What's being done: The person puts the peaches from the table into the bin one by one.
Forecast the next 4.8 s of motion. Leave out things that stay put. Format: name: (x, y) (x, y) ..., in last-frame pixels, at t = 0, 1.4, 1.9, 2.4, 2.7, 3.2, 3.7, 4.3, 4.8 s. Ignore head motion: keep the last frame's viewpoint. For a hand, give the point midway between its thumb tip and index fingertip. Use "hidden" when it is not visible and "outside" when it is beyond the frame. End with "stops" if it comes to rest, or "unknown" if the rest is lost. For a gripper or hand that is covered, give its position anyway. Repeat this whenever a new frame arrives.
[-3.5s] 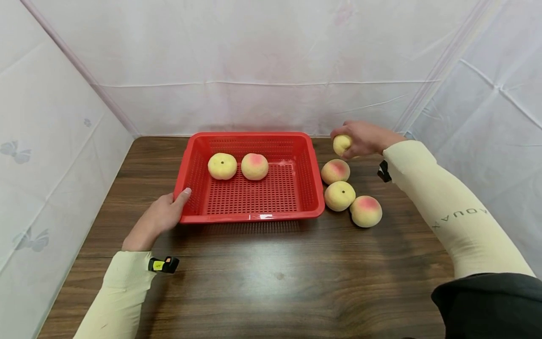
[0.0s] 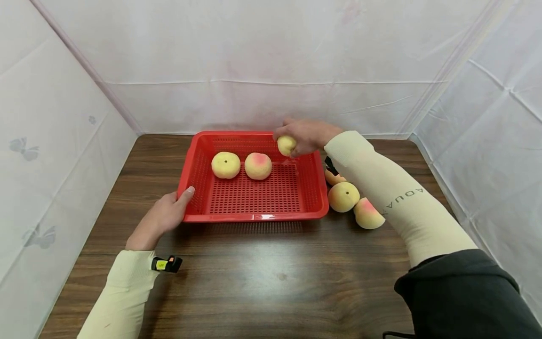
yellow peach: (289, 146) (287, 152) (286, 155) (286, 159) (286, 161) (286, 160) (284, 160) (286, 164) (286, 167)
right hand: (278, 151) (275, 158) (276, 160) (275, 165) (275, 166) (275, 165) (272, 166) (273, 168) (273, 170)

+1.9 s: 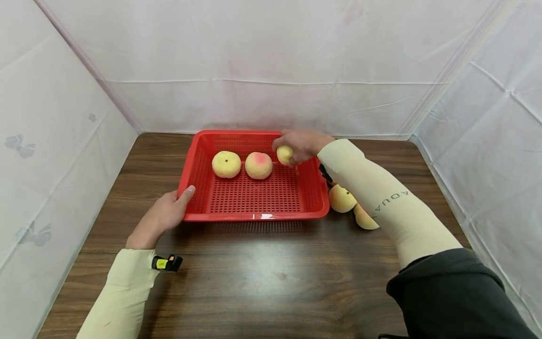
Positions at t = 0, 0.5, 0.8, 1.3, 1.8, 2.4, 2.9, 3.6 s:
yellow peach: (287, 154) (287, 159) (287, 160) (287, 160) (285, 160) (287, 163) (286, 167) (287, 168)
right hand: (277, 160) (276, 165) (275, 166) (276, 165) (273, 165) (273, 167) stops

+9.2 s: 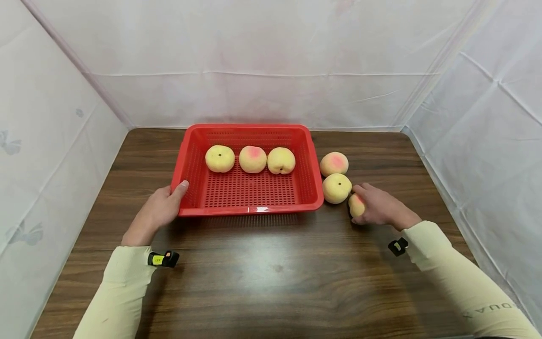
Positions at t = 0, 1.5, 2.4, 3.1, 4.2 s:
pink-blushed peach: (360, 204) (362, 206) (369, 200) (373, 195) (361, 179)
right hand: (347, 209) (348, 206) (355, 203) (360, 197) (348, 182)

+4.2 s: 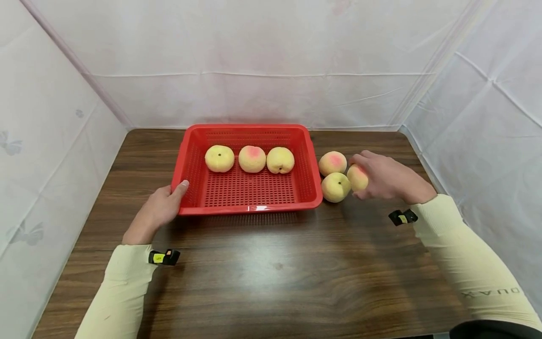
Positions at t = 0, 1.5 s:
pink-blushed peach: (359, 178) (288, 164)
right hand: (346, 181) (279, 168)

